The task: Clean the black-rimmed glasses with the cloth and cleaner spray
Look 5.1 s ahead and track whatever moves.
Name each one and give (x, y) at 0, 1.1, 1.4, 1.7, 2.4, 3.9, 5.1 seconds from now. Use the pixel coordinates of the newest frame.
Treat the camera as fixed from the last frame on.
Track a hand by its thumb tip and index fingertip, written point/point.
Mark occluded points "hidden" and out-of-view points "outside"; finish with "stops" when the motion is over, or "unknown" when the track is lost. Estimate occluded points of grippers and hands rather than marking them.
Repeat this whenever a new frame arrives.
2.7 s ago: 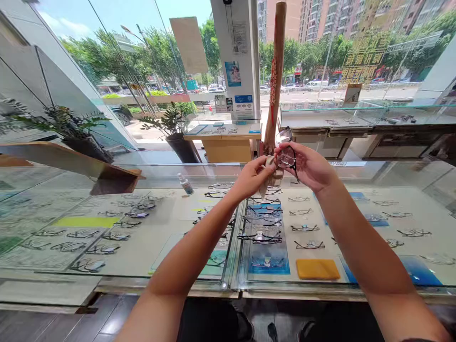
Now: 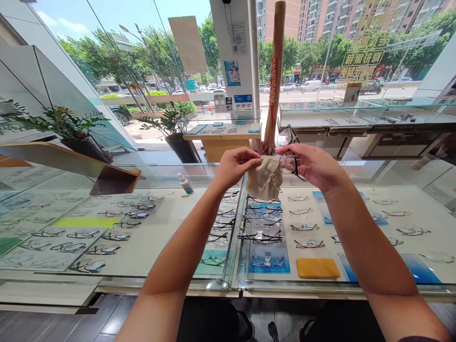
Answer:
black-rimmed glasses: (289, 152) (276, 157) (278, 157) (278, 149) (285, 142) (252, 128) (280, 138)
beige cleaning cloth: (264, 178) (260, 186) (255, 184) (267, 185) (270, 180) (266, 161) (269, 173)
left hand: (263, 162)/(260, 161) (269, 163)/(258, 163) (269, 161)/(260, 163) (279, 164)/(271, 162) (284, 170)/(280, 169) (263, 148)/(265, 150) (281, 166)/(279, 157)
right hand: (287, 146)/(280, 151) (273, 155)/(266, 161) (273, 153)/(267, 158) (271, 152)/(266, 155) (283, 146)/(273, 151) (272, 151)/(276, 154) (278, 148)/(274, 149)

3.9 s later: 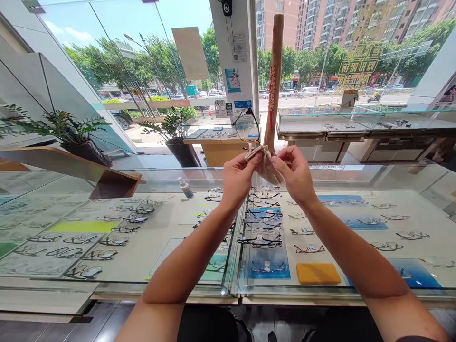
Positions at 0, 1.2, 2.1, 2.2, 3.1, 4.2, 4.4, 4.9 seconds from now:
black-rimmed glasses: (253, 135) (279, 144) (280, 161) (277, 164) (272, 170) (269, 175) (269, 171) (273, 164)
beige cleaning cloth: (266, 166) (269, 178) (252, 174) (251, 176) (258, 175) (256, 175) (254, 178) (256, 174)
left hand: (264, 154)/(265, 156) (281, 171)/(279, 162) (256, 148)/(257, 160) (254, 148)/(251, 161) (270, 163)/(264, 158) (268, 156)/(262, 165) (259, 148)/(259, 167) (264, 157)/(263, 156)
right hand: (272, 157)/(276, 160) (278, 154)/(274, 155) (283, 157)/(280, 166) (278, 161)/(275, 170) (270, 169)/(268, 179) (266, 176)/(263, 185) (267, 171)/(265, 182) (275, 163)/(273, 175)

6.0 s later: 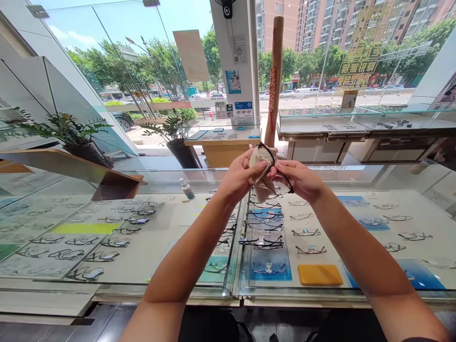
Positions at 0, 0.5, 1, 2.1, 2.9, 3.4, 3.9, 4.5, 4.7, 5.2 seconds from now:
black-rimmed glasses: (273, 166) (271, 170) (275, 165) (261, 165) (287, 167) (278, 139) (271, 140) (275, 135) stops
beige cleaning cloth: (262, 174) (257, 174) (259, 172) (257, 181) (251, 172) (232, 159) (227, 163) (229, 161) stops
left hand: (271, 163)/(274, 156) (270, 158)/(266, 167) (271, 164)/(274, 153) (244, 143)/(256, 138) (279, 182)/(267, 144) (264, 151)/(230, 117) (262, 153)/(226, 125) (257, 151)/(233, 122) (257, 151)/(235, 121) (257, 150)/(237, 121)
right hand: (274, 164)/(271, 176) (269, 171)/(269, 183) (277, 164)/(275, 176) (258, 180)/(260, 185) (292, 166)/(295, 186) (313, 156)/(324, 124) (292, 160)/(318, 128) (300, 150)/(315, 125) (296, 151)/(309, 127) (297, 151)/(309, 133)

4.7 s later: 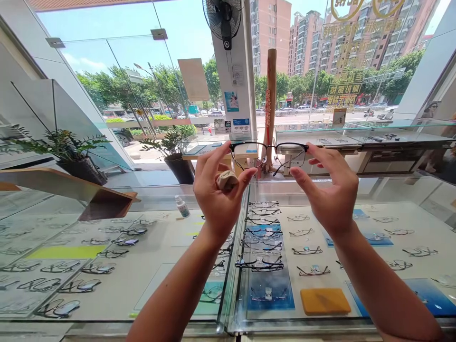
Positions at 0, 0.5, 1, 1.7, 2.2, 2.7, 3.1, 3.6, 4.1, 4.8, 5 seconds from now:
black-rimmed glasses: (269, 156) (270, 156) (279, 157) (268, 156) (273, 156) (271, 158) (266, 156) (271, 161) stops
beige cleaning cloth: (227, 181) (227, 179) (233, 176) (229, 179) (235, 176) (234, 176) (231, 180) (235, 184) (234, 183) stops
left hand: (254, 169)/(232, 143) (254, 168)/(235, 142) (261, 169)/(244, 145) (256, 169)/(233, 145) (262, 170)/(242, 145) (260, 170)/(238, 146) (257, 169)/(227, 146) (262, 175)/(235, 151) (261, 174)/(235, 151) (266, 173)/(239, 148) (264, 174)/(238, 149)
right hand: (291, 169)/(303, 147) (292, 170)/(303, 152) (297, 172)/(317, 145) (290, 169)/(300, 150) (290, 173)/(309, 147) (288, 175)/(306, 149) (294, 169)/(302, 147) (309, 156)/(307, 152) stops

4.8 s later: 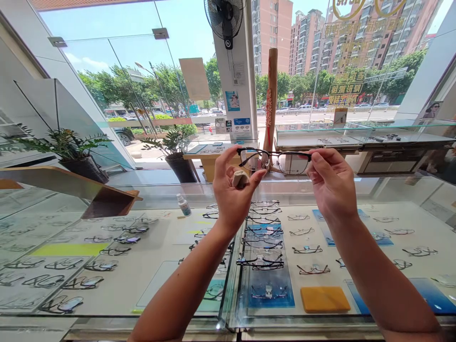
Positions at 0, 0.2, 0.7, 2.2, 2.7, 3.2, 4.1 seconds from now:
black-rimmed glasses: (274, 160) (274, 159) (275, 165) (283, 172) (266, 176) (215, 215) (209, 218)
beige cleaning cloth: (240, 180) (239, 179) (236, 185) (254, 229) (185, 214) (178, 201) hidden
left hand: (267, 172)/(241, 147) (266, 173)/(241, 148) (269, 179)/(239, 157) (274, 174)/(278, 190) (183, 174)/(187, 181) (187, 194)/(185, 201) (205, 217)/(202, 220)
right hand: (312, 155)/(310, 154) (311, 155)/(309, 154) (312, 155)/(310, 155) (283, 183)/(286, 183) (270, 191)/(273, 189) (228, 221)/(231, 222) (219, 229)/(221, 228)

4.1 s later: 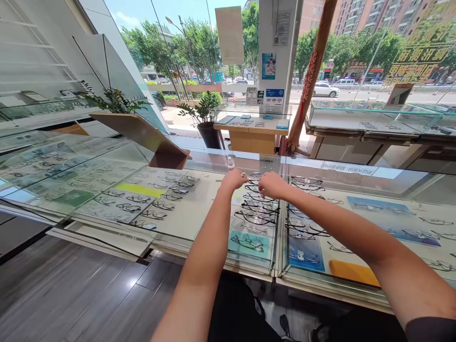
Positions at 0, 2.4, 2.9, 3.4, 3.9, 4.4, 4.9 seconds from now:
black-rimmed glasses: (252, 181) (260, 174) (315, 126) (404, 101) (403, 106) (412, 109) (367, 126)
beige cleaning cloth: hidden hidden (273, 152) (327, 150) (343, 170) (342, 166) (327, 144)
left hand: (248, 181)/(245, 183) (253, 175)/(246, 176) (298, 133)/(287, 133) (361, 120)/(347, 123) (375, 133)/(353, 140) (385, 158)/(369, 162) (365, 133)/(355, 135)

